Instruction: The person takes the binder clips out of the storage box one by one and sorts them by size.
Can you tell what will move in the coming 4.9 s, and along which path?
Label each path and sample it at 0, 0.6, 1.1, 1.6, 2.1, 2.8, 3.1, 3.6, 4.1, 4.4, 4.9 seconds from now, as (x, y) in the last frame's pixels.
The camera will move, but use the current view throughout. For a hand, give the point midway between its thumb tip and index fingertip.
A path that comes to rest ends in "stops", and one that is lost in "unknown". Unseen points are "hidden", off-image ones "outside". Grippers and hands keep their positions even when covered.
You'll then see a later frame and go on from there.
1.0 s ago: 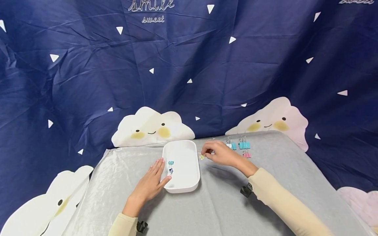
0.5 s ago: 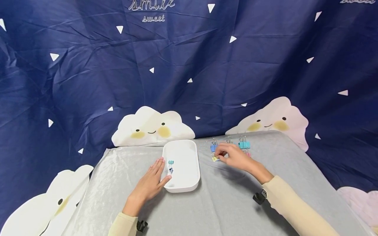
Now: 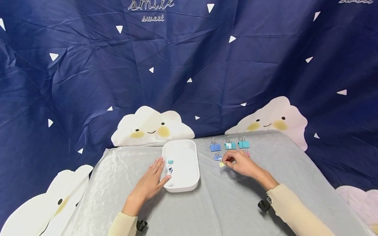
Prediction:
right hand: (228, 163) (226, 166) (226, 166) (228, 165) (228, 166) (227, 162) (219, 155) (199, 154) (184, 157) (178, 163) (175, 170)

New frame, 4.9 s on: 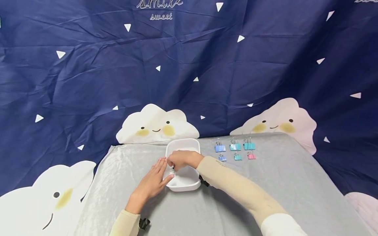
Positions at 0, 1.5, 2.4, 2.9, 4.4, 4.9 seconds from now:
small blue binder clip: (174, 168) (180, 162) (186, 155) (192, 151) (225, 157) (237, 162)
right hand: (179, 169) (184, 159) (190, 153) (197, 148) (231, 156) (242, 160)

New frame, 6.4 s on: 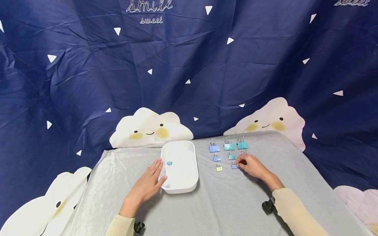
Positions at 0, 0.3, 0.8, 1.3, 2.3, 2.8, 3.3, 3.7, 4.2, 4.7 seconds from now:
right hand: (241, 165) (241, 164) (240, 160) (225, 151) (178, 151) (173, 160) (178, 166) (180, 164) (179, 163) (178, 160)

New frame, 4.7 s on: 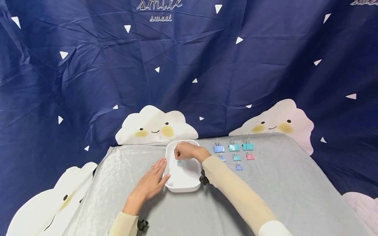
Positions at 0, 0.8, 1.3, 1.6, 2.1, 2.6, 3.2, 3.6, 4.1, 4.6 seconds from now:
small teal binder clip: (179, 161) (189, 155) (198, 153) (206, 151) (218, 153) (230, 156) (243, 163) (251, 168) (254, 169) (255, 168)
right hand: (183, 159) (193, 154) (203, 151) (210, 150) (223, 152) (235, 154) (250, 161) (257, 166) (260, 168) (262, 167)

